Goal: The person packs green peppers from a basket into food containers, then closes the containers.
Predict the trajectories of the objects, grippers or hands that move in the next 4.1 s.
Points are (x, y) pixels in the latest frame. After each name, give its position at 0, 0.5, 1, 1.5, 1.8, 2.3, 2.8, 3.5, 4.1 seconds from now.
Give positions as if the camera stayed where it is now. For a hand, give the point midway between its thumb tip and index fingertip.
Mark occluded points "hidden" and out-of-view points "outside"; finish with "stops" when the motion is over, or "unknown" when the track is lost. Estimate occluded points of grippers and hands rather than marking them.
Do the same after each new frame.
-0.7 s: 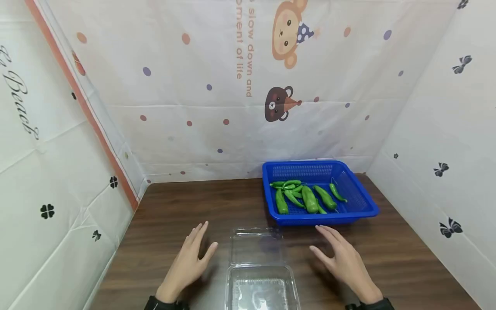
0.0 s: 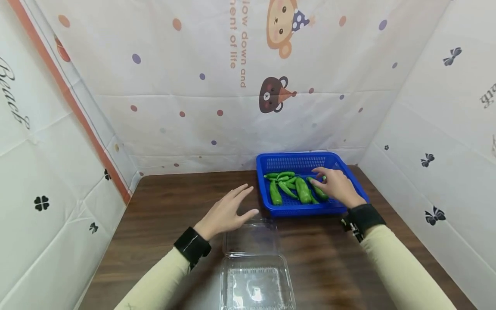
large green pepper: (319, 190) (319, 190) (319, 190) (320, 192) (320, 191) (320, 191) (320, 192) (325, 177) (326, 175)
left hand: (256, 201) (264, 195) (268, 195) stops
right hand: (314, 178) (314, 178) (317, 179) (318, 189) (317, 187) (317, 187) (317, 187) (321, 171) (321, 170)

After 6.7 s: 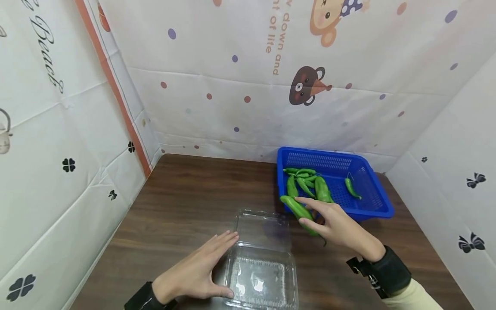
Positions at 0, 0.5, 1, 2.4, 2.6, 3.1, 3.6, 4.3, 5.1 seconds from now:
large green pepper: (300, 213) (284, 229) (269, 241) (255, 261) (255, 262) (255, 263) (255, 265) stops
right hand: (300, 213) (284, 229) (268, 243) (250, 262) (249, 263) (249, 264) (249, 266) stops

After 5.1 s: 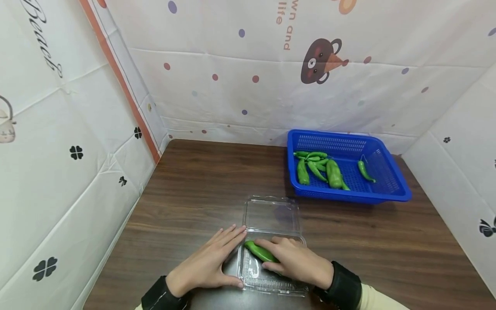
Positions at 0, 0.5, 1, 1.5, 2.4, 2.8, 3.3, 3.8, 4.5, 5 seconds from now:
right hand: (260, 257) (259, 257) (258, 257) (261, 256) (290, 212) (311, 180) (329, 153) (340, 150) (349, 157) (359, 164)

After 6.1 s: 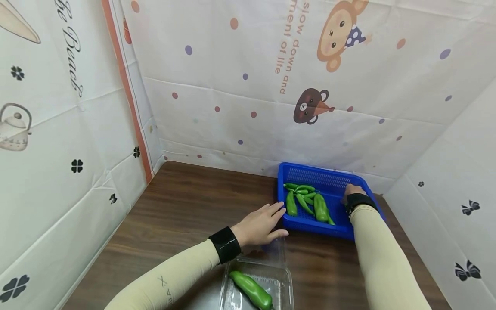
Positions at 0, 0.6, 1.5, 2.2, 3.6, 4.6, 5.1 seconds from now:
slender curved green pepper: (345, 204) (341, 203) (343, 201) (341, 188) (327, 202) (305, 224) (294, 238)
left hand: (288, 223) (288, 224) (289, 226) (289, 228) (269, 257) (254, 274) (251, 283)
right hand: (350, 201) (348, 205) (347, 204) (342, 186) (322, 200) (298, 224) (287, 237)

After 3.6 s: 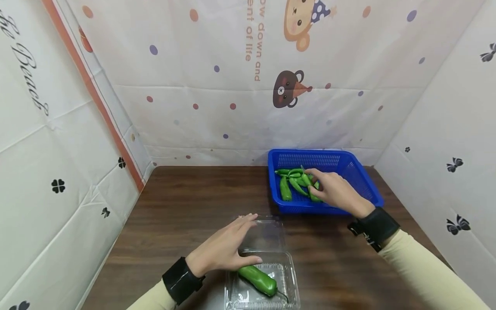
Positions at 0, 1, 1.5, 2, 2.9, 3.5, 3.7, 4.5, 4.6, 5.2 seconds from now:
slender curved green pepper: (309, 183) (287, 208) (277, 223) (264, 239) (245, 275) (242, 283) (242, 284) (243, 289) (243, 289) (247, 295)
left hand: (261, 245) (248, 263) (245, 272) (239, 275) (234, 276) (234, 278) stops
right hand: (309, 182) (287, 208) (276, 223) (262, 238) (241, 275) (239, 288) (240, 291) stops

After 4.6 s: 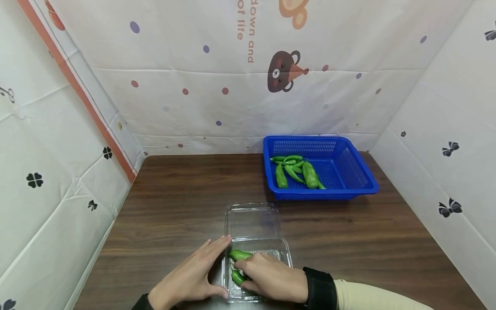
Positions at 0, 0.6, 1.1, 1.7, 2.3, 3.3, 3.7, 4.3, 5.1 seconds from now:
left hand: (231, 270) (231, 273) (232, 266) (249, 235) (266, 220) (279, 208) stops
right hand: (239, 285) (241, 283) (244, 278) (253, 234) (274, 184) (290, 166) (293, 167) (293, 173) (294, 173)

